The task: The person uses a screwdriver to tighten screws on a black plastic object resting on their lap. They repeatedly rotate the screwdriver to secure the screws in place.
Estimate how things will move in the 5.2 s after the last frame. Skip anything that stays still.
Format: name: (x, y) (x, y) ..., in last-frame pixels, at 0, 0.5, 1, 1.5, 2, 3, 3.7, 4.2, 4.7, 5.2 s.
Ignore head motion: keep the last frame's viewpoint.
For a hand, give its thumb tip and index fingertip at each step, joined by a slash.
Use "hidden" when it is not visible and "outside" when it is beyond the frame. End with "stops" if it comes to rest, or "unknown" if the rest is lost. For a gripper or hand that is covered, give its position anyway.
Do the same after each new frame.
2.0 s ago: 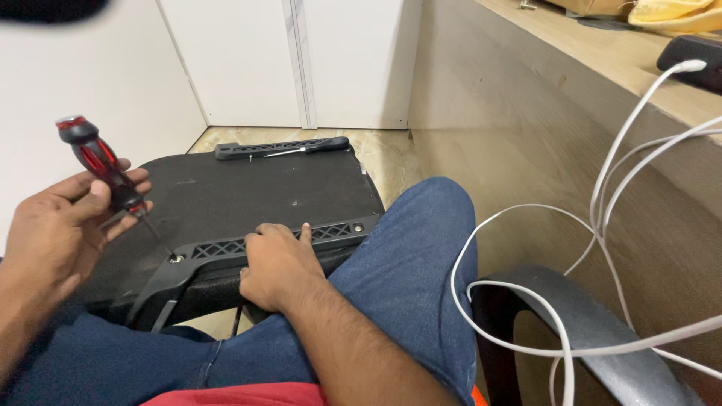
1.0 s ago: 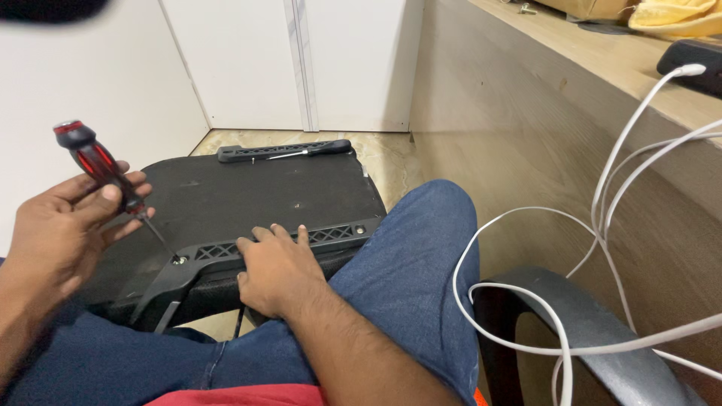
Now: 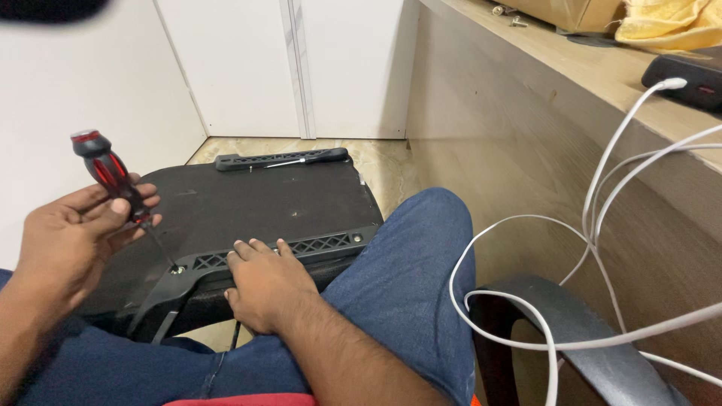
left hand: (127, 203)/(134, 186) (138, 204)/(139, 186) (101, 191)/(122, 172) (115, 193)/(129, 185) (118, 201)/(118, 191) (105, 194)/(128, 183) (84, 181)/(125, 179) (118, 196)/(132, 188) (101, 191)/(126, 176) (121, 197)/(126, 185)

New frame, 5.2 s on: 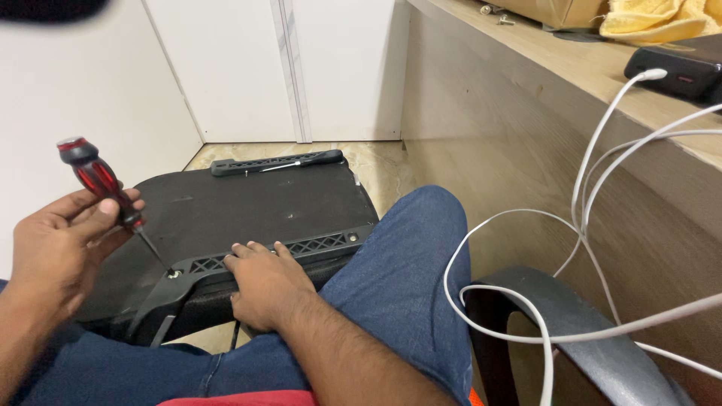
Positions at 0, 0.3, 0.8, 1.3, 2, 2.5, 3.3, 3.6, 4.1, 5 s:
left hand: (113, 204)/(118, 191) (118, 209)/(113, 194) (122, 203)/(129, 194) (99, 191)/(132, 188) (121, 202)/(128, 193) (123, 203)/(121, 195) (117, 199)/(118, 191) (86, 196)/(116, 185) (105, 200)/(123, 194) (119, 203)/(115, 198)
right hand: (235, 299)/(229, 260) (236, 299)/(229, 259) (236, 297)/(228, 258) (235, 298)/(229, 258) (235, 299)/(229, 259) (235, 298)/(228, 258) (236, 298)/(229, 255) (236, 298)/(229, 258) (236, 299)/(230, 260) (223, 177)/(262, 143)

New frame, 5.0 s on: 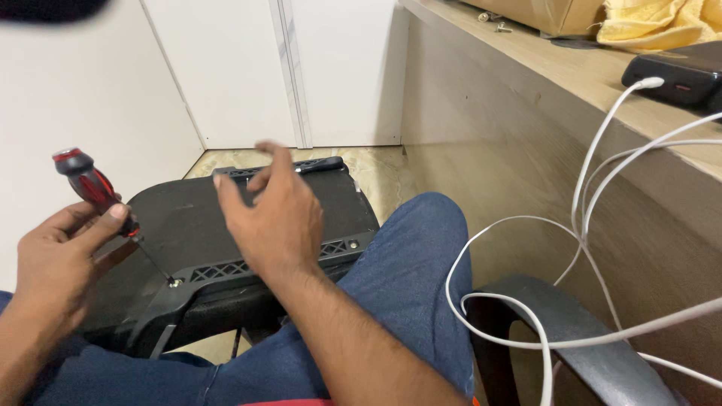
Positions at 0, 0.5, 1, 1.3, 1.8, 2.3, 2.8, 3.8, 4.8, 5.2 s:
left hand: (119, 214)/(115, 208) (125, 216)/(117, 216) (125, 217)/(116, 216) (127, 218)/(116, 217) (123, 217)/(114, 219) (84, 203)/(122, 194) (89, 210)/(116, 202) (110, 208)/(109, 191) (112, 212)/(109, 210) (131, 220)/(121, 217)
right hand: (223, 187)/(261, 154) (211, 168)/(258, 136) (235, 288)/(250, 271) (243, 296)/(254, 283) (246, 299)/(253, 272) stops

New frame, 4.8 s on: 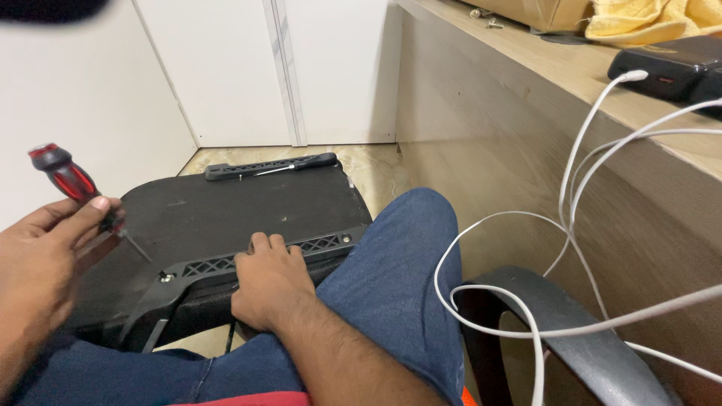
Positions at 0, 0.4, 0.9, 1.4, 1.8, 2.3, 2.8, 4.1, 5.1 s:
red and black screwdriver: (83, 192) (84, 196) (78, 196) (84, 180) (117, 173) (156, 164) (191, 157) (121, 176) hidden
left hand: (101, 207)/(97, 205) (120, 216)/(110, 213) (155, 258)/(155, 253) (160, 257)/(157, 242) (162, 254)/(157, 253) (163, 278)/(155, 267) (164, 271)/(161, 271) (158, 276)/(157, 276) (167, 295)/(155, 281)
right hand: (241, 294)/(246, 273) (244, 293)/(245, 269) (193, 270)/(199, 223) (77, 223)/(84, 117) (73, 191)/(68, 150) (171, 194)/(171, 146) (179, 171)/(195, 121) (104, 196)/(122, 157) (149, 214)/(131, 154)

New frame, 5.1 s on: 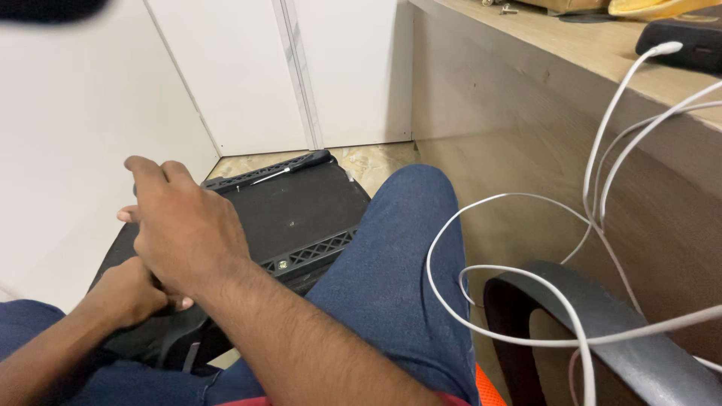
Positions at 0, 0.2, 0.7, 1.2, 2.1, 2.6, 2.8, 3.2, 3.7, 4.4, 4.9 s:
red and black screwdriver: hidden hidden (137, 192) (98, 186) (77, 204) (87, 192) (86, 191) (88, 192) (85, 190) (88, 187) (94, 191)
left hand: (185, 303)/(174, 289) (179, 298)/(168, 281) (190, 302)/(176, 303) (183, 294)/(178, 281) (197, 273)/(189, 253) (194, 288)/(184, 262) (191, 286)/(183, 262) (195, 279)/(191, 250) (199, 278)/(189, 249) (190, 278)/(183, 262) (177, 283)/(171, 285)
right hand: (160, 225)/(140, 166) (130, 224)/(122, 178) (118, 210)/(135, 168) (79, 203)/(93, 176) (29, 233)/(73, 196) (47, 211)/(74, 190) (49, 210)/(74, 190) (44, 214)/(78, 189) (47, 212)/(63, 193) (64, 198)/(71, 187) (45, 212)/(92, 189)

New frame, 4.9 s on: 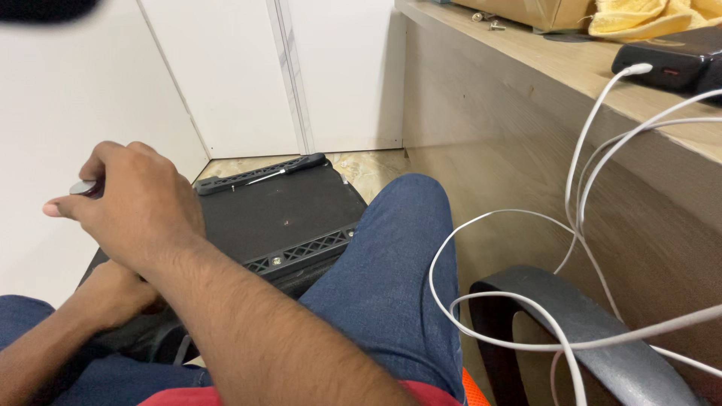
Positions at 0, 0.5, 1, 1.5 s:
red and black screwdriver: (90, 189) (72, 193) (78, 192) (75, 200)
left hand: (170, 284)/(164, 285) (177, 273)/(171, 265) (180, 278)/(171, 269) (185, 272)/(177, 252)
right hand: (43, 209)/(90, 187) (77, 208)/(45, 181) (71, 208)/(59, 186) (43, 214)/(58, 192)

